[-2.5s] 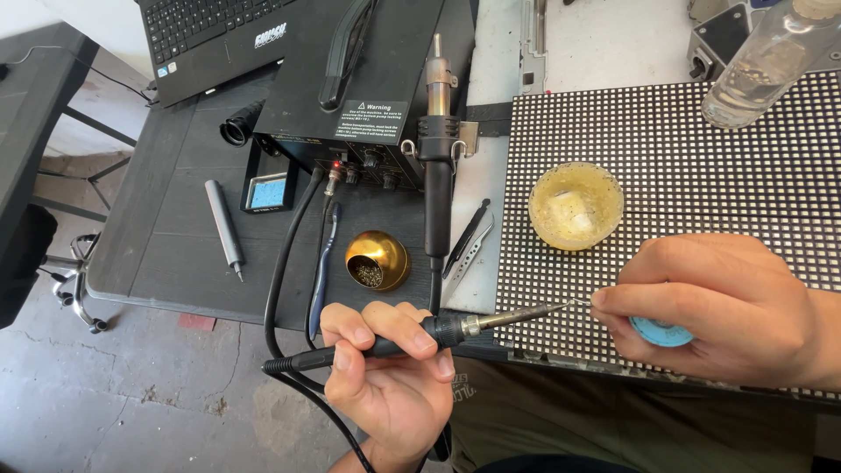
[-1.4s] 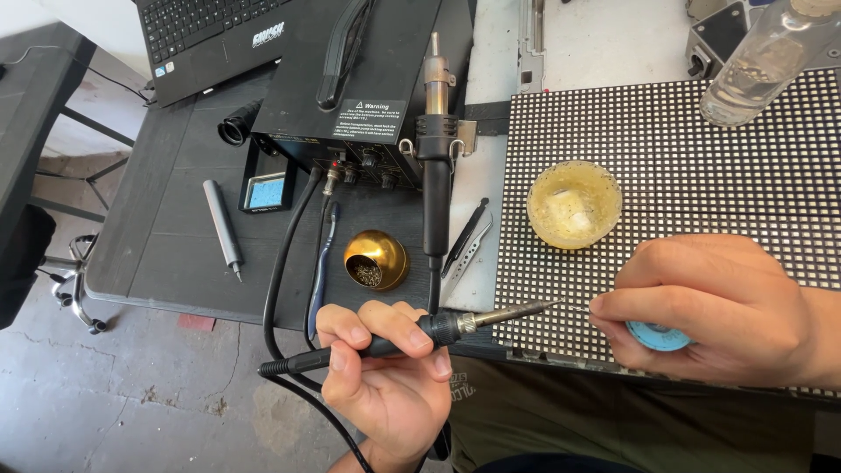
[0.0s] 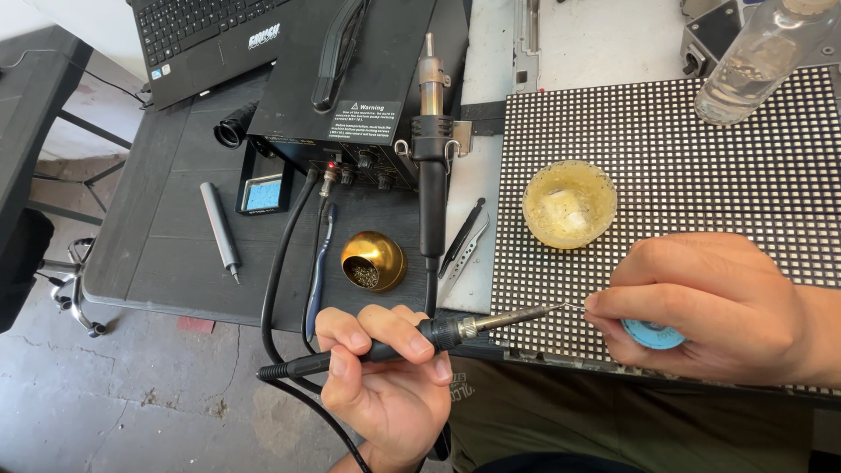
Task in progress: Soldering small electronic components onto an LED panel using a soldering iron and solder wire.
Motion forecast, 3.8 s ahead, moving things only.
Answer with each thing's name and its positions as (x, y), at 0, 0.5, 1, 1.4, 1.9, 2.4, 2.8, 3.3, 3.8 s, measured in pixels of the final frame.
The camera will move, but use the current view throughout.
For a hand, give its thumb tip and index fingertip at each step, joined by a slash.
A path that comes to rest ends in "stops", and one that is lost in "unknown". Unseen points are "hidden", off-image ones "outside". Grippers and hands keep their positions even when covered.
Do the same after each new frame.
left hand: (345, 349)/(369, 349) (344, 349)/(369, 348) (342, 349)/(367, 348) (342, 349)/(370, 349) (346, 348)/(370, 347) (345, 348)/(370, 347) (345, 348)/(373, 347) (344, 346)/(371, 348) (324, 347)/(353, 349)

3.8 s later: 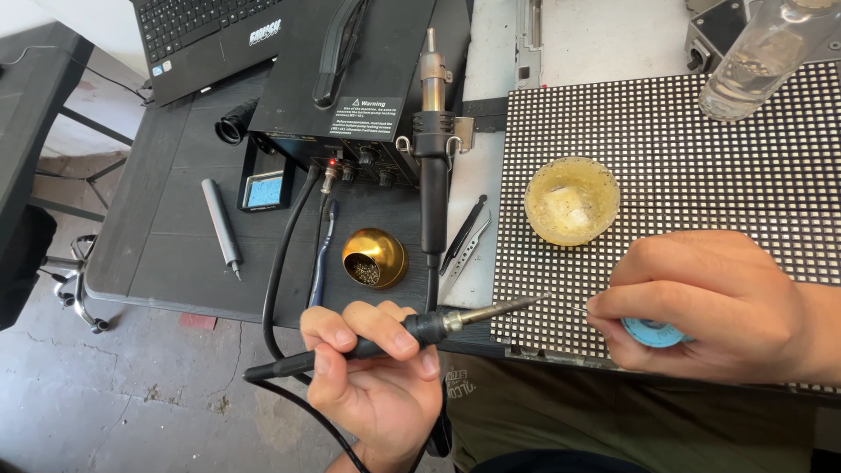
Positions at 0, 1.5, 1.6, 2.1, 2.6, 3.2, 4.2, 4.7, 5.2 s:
black-handled soldering iron: (419, 328) (299, 302) (283, 330) (301, 306) (266, 336) (244, 344) (249, 333) (278, 324) (283, 324)
blue spool of solder wire: (653, 330) (645, 337) (646, 335) (652, 329) (651, 329) (630, 347) hidden hidden hidden
left hand: (323, 346)/(352, 347) (293, 284)/(324, 299) (276, 305)/(313, 317) (293, 285)/(325, 301) (263, 308)/(298, 324) (233, 319)/(276, 330) (232, 319)/(281, 336) (270, 306)/(309, 324) (273, 302)/(310, 321)
right hand: (593, 311)/(601, 302) (582, 335)/(584, 311) (583, 334)/(587, 309) (593, 322)/(593, 301) (592, 320)/(591, 305) (584, 342)/(571, 320) (372, 270)/(345, 253) (374, 270)/(346, 250) (378, 268)/(352, 248)

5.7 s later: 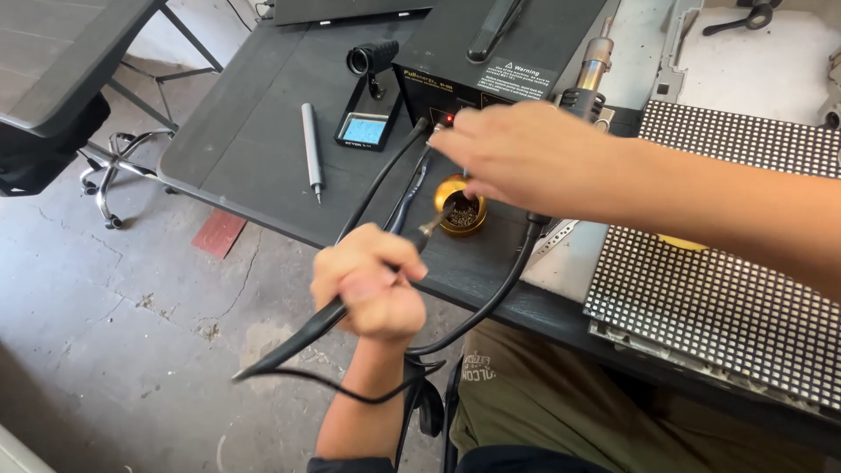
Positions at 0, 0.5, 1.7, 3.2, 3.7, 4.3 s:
black-handled soldering iron: (374, 280) (497, 246) (564, 256) (573, 259) stops
blue spool of solder wire: hidden (813, 325) (796, 311) (807, 313) stops
left hand: (360, 269)/(390, 291) (422, 236)/(449, 253) (487, 227)/(520, 247) stops
right hand: (473, 190)/(458, 154) (733, 312)/(735, 288) (735, 304)/(749, 291) (750, 309)/(755, 298) stops

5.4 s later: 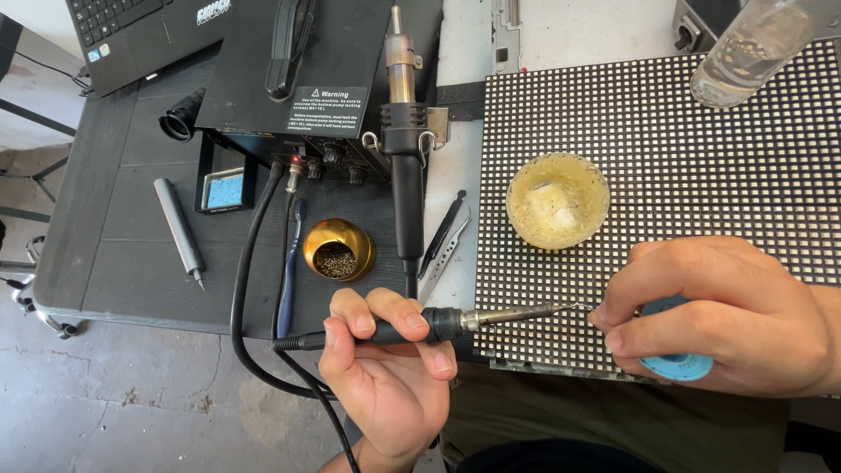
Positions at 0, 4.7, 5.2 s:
blue spool of solder wire: (675, 349) (648, 408) (650, 399)
right hand: (616, 351)/(616, 339) (593, 361)/(558, 344) (586, 352)/(565, 337)

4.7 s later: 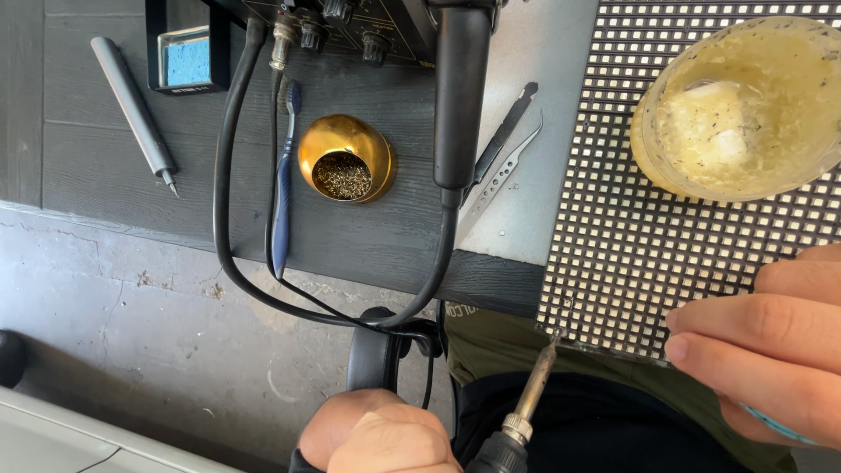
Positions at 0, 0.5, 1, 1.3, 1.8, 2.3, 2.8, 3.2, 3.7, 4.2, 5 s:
black-handled soldering iron: hidden hidden (482, 472) outside outside outside (839, 472) outside outside outside outside
blue spool of solder wire: (778, 423) (787, 415) (786, 347) (823, 304) (814, 282) stops
right hand: (720, 360)/(676, 335) (715, 350)/(691, 329) (686, 368)/(702, 298) (749, 363)/(768, 304) outside outside (793, 468)/(785, 471) outside (754, 472)/outside outside/(802, 472) outside/(816, 450)

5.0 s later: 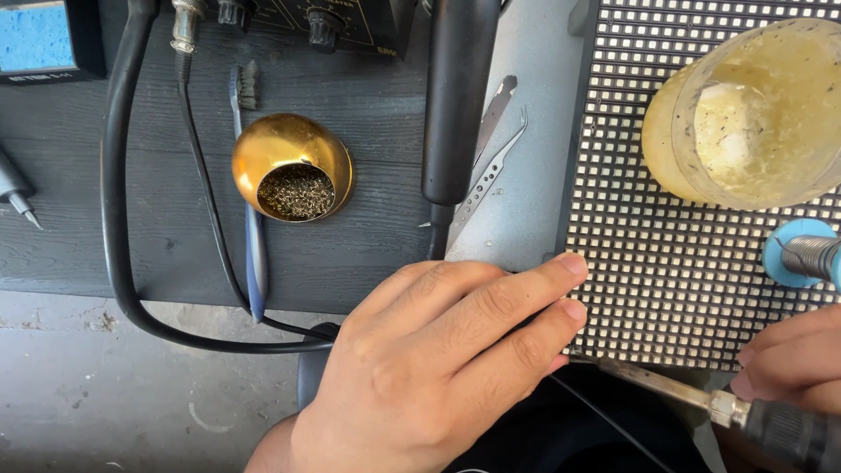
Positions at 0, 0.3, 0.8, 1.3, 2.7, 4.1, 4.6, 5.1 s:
right hand: (783, 424)/(763, 392) (770, 443)/(769, 410) (775, 419)/(771, 400) (757, 438)/(767, 415) (757, 447)/(773, 420) (755, 441)/(771, 421) (759, 438)/(758, 412) (753, 444)/(764, 424)

